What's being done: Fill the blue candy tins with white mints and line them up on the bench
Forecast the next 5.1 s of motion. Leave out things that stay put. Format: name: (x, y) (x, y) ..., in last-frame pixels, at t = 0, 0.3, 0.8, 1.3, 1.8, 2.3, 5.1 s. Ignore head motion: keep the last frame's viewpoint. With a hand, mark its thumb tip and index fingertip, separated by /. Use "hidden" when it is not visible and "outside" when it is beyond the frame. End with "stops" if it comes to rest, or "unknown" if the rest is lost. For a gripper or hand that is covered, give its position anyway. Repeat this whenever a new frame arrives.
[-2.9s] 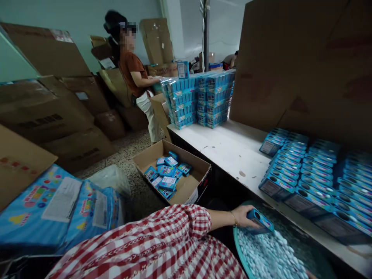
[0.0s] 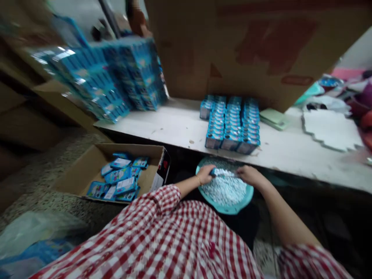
narrow metal scoop: (228, 174) (230, 176) (238, 191) (228, 182) (226, 176) (235, 173) (233, 186)
blue candy tin: (214, 173) (217, 174) (212, 173) (209, 171) (212, 173) (209, 173) (202, 115)
left hand: (214, 178)/(217, 172) (217, 179)/(220, 172) (212, 175)/(210, 167) (209, 175)/(208, 166) (212, 178)/(214, 171) (209, 178)/(209, 169) (189, 126)/(188, 119)
right hand: (237, 176)/(235, 180) (240, 177)/(236, 177) (248, 195)/(242, 193) (233, 187)/(228, 184) (236, 180)/(230, 180) (246, 178)/(241, 177) (239, 194)/(236, 193)

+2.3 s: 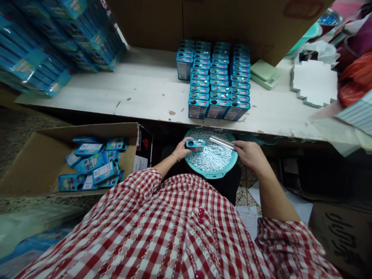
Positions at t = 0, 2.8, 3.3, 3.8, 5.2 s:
narrow metal scoop: (222, 143) (219, 153) (216, 155) (214, 156) hidden
blue candy tin: (195, 145) (180, 73) stops
blue candy tin: (103, 172) (103, 172) (103, 172) hidden (185, 151)
left hand: (196, 150)/(195, 141) (166, 91)/(162, 80) (130, 160)/(122, 153) unknown
right hand: (233, 146)/(228, 145) (225, 159)/(222, 159) unknown

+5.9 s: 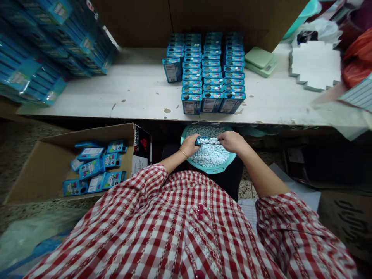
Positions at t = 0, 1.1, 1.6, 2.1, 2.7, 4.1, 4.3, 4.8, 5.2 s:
narrow metal scoop: (210, 140) (211, 147) (212, 140) (211, 140) (210, 148) (212, 152) (210, 148) (215, 141) (208, 142)
left hand: (199, 146)/(201, 139) (199, 143)/(195, 137) (198, 145)/(199, 137) (197, 145)/(196, 137) (198, 143)/(194, 137) (199, 145)/(195, 139) (202, 146)/(198, 139) (193, 144)/(191, 136) (196, 146)/(198, 138)
right hand: (220, 142)/(216, 143) (214, 150)/(211, 148) (220, 143)/(216, 146) (224, 140)/(220, 142) (213, 150)/(209, 149) (218, 154)/(214, 151) (211, 150)/(208, 148) (222, 146)/(217, 146) (218, 142)/(214, 143)

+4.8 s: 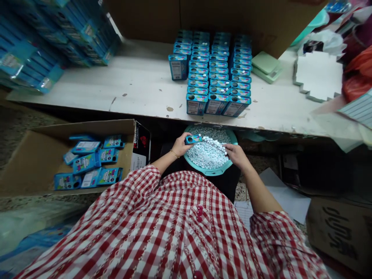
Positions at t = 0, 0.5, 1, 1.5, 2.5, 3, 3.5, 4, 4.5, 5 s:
narrow metal scoop: (216, 143) (210, 144) (220, 144) (224, 150) (216, 152) (214, 154) (216, 153) (219, 152) (221, 156) (209, 147)
blue candy tin: (194, 139) (197, 142) (198, 142) (182, 123) (179, 73) stops
blue candy tin: (108, 155) (108, 155) (108, 155) (108, 155) (108, 155) (108, 155) (104, 154) (159, 169) (168, 168) (184, 147)
left hand: (194, 145)/(192, 137) (197, 147)/(200, 139) (196, 147)/(198, 138) (183, 128)/(178, 117) (140, 82)/(134, 74) (120, 153)/(109, 149) (107, 157)/(106, 150) (147, 160)/(155, 152) (167, 170)/(172, 156) (185, 148)/(180, 140)
right hand: (223, 149)/(217, 148) (220, 145)/(216, 146) (231, 148)/(226, 146) (230, 154)/(225, 154) (221, 159)/(217, 158) (218, 161)/(219, 159) unknown

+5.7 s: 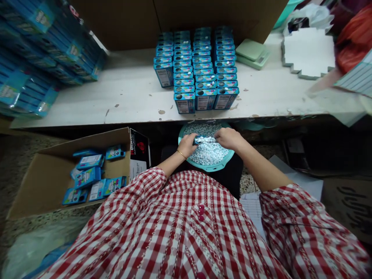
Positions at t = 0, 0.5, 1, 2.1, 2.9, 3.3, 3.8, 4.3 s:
narrow metal scoop: (208, 139) (222, 146) (208, 147) (211, 138) (210, 140) (208, 139) (221, 147) (210, 145)
blue candy tin: (198, 141) (190, 140) (195, 142) (194, 139) (187, 136) (198, 140) (190, 139) (190, 140)
left hand: (196, 146)/(199, 138) (191, 142)/(187, 135) (194, 138)/(189, 135) (195, 144)/(194, 135) (188, 141)/(185, 133) (197, 145)/(197, 136) (192, 141)/(188, 134) (190, 140)/(187, 134)
right hand: (218, 140)/(213, 140) (231, 148)/(226, 147) (213, 147)/(209, 146) (224, 140)/(220, 141) (218, 145)/(214, 146) (216, 140)/(212, 141) (230, 148)/(225, 148) (214, 147)/(210, 146)

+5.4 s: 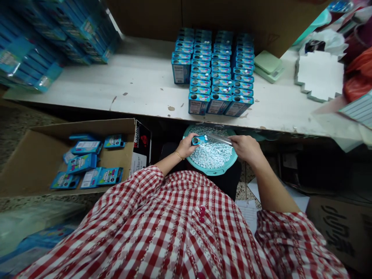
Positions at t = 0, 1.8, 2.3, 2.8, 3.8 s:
narrow metal scoop: (221, 140) hidden (211, 151) (217, 151) (208, 147)
blue candy tin: (199, 140) (180, 79) stops
blue candy tin: (110, 176) hidden (99, 177) (123, 172) (178, 158)
left hand: (198, 146)/(198, 137) (164, 93)/(154, 76) (119, 153)/(111, 157) unknown

